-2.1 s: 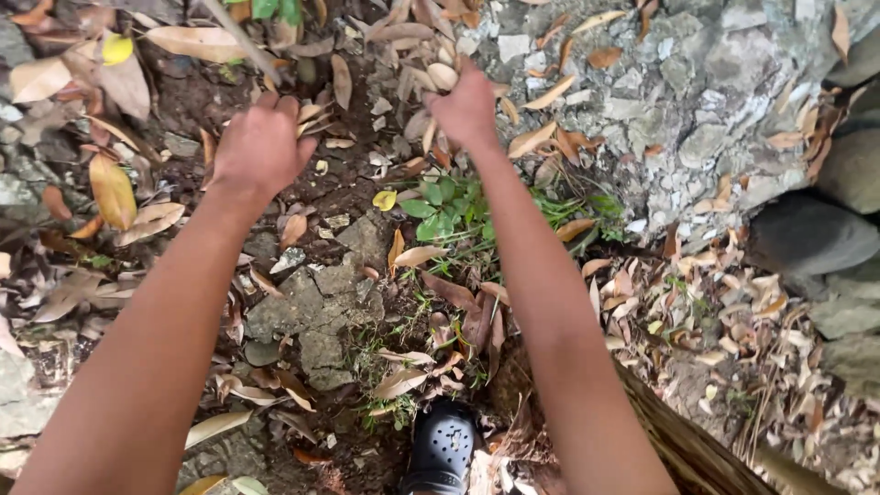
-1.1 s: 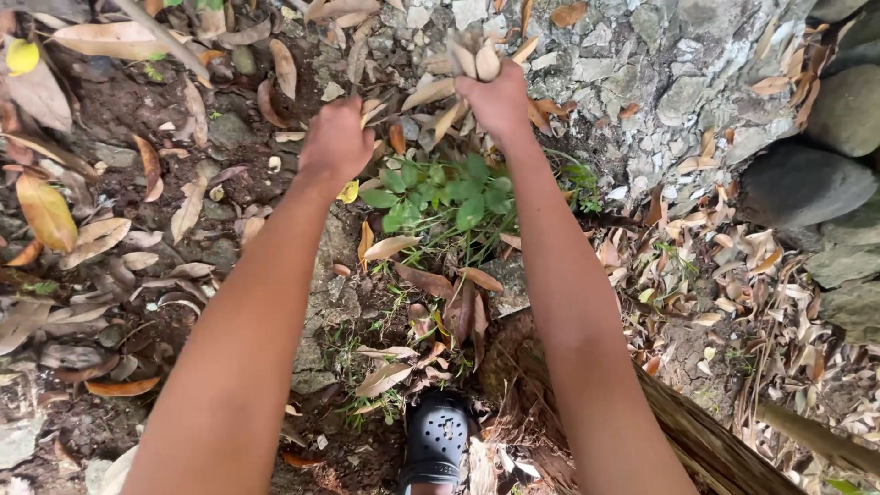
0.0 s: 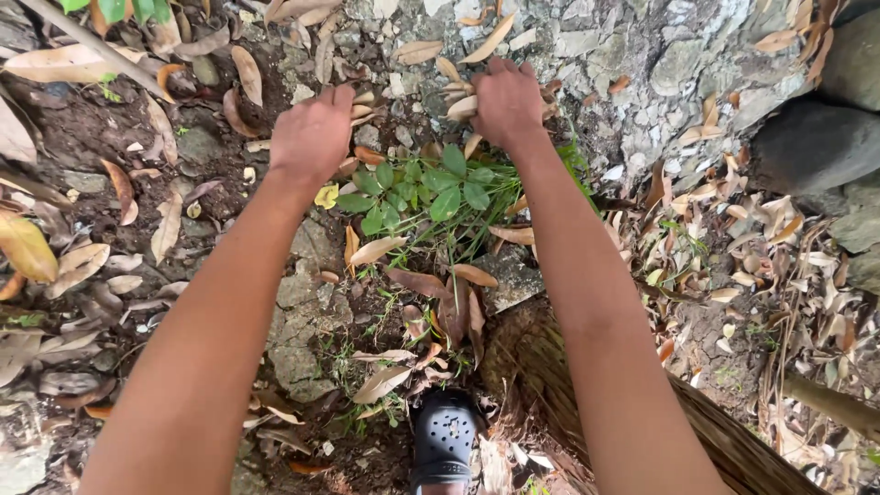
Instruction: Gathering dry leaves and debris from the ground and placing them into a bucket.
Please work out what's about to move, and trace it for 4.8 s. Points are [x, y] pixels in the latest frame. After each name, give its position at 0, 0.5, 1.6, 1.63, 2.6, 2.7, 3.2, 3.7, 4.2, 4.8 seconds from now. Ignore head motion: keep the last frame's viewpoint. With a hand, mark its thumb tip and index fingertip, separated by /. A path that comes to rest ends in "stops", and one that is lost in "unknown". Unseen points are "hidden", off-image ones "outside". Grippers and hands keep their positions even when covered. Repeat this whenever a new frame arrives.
small bunch of dry leaves: [360, 109] [324, 110] [149, 178] [146, 181] [80, 152] [81, 152] [100, 164] [109, 185] [100, 180] [56, 151]
large bunch of dry leaves: [465, 96] [466, 86] [392, 81] [391, 80] [242, 68] [245, 68] [303, 0] [307, 22] [317, 23] [210, 55]
left hand: [334, 115]/[336, 99] [293, 121]/[303, 99] [144, 207]/[124, 164] [136, 208]/[118, 166] [29, 186]/[40, 156] [38, 188]/[44, 156] [43, 187]/[65, 162] [34, 196]/[60, 173] [14, 201]/[54, 165] [50, 184]/[19, 145]
right hand: [479, 119]/[481, 89] [473, 111]/[480, 67] [405, 100]/[396, 59] [404, 102]/[395, 62] [242, 104]/[257, 63] [243, 103]/[260, 64] [319, 28]/outside [335, 47]/outside [342, 47]/[338, 13] [212, 92]/[222, 61]

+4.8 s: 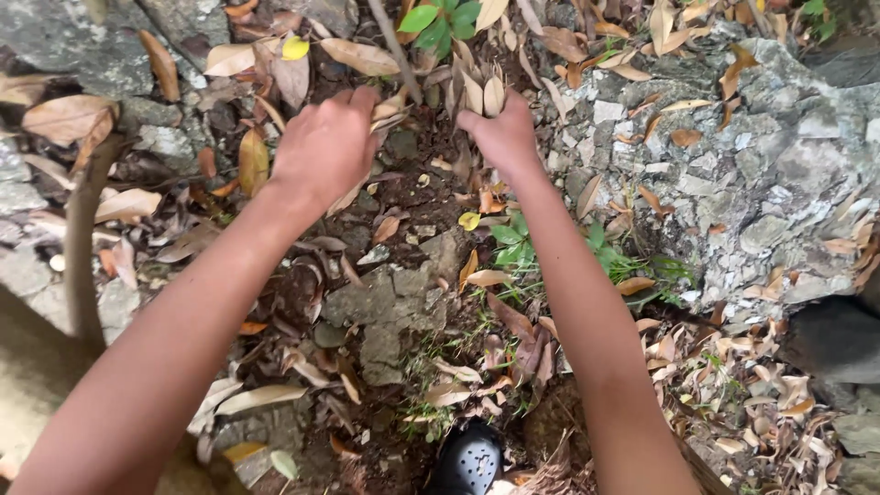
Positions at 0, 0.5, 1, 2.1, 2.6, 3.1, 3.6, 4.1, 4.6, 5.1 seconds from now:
small bunch of dry leaves: [386, 114] outside hidden hidden hidden hidden hidden hidden hidden hidden
large bunch of dry leaves: [478, 91] [320, 161] hidden hidden hidden hidden hidden hidden hidden hidden
left hand: [368, 133]/[367, 101] [3, 270]/outside unknown
right hand: [467, 115]/[478, 97] [280, 218]/[302, 175] unknown

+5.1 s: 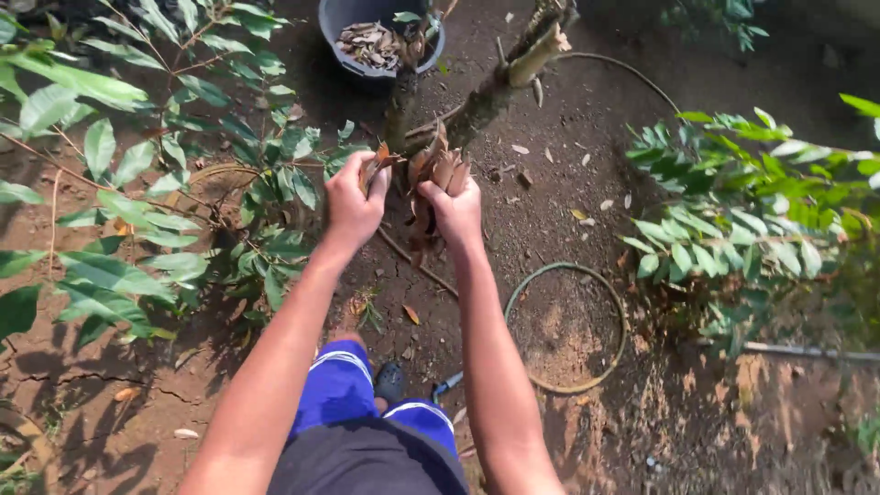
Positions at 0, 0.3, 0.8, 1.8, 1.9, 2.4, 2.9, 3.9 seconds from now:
small bunch of dry leaves: [377, 165] [365, 45] outside outside outside outside outside outside
large bunch of dry leaves: [436, 179] [417, 57] outside outside outside outside outside outside
left hand: [384, 170]/[375, 158] [373, 52]/[364, 42] outside outside outside outside outside outside
right hand: [422, 185]/[429, 175] [404, 67]/[408, 59] outside outside outside outside outside outside

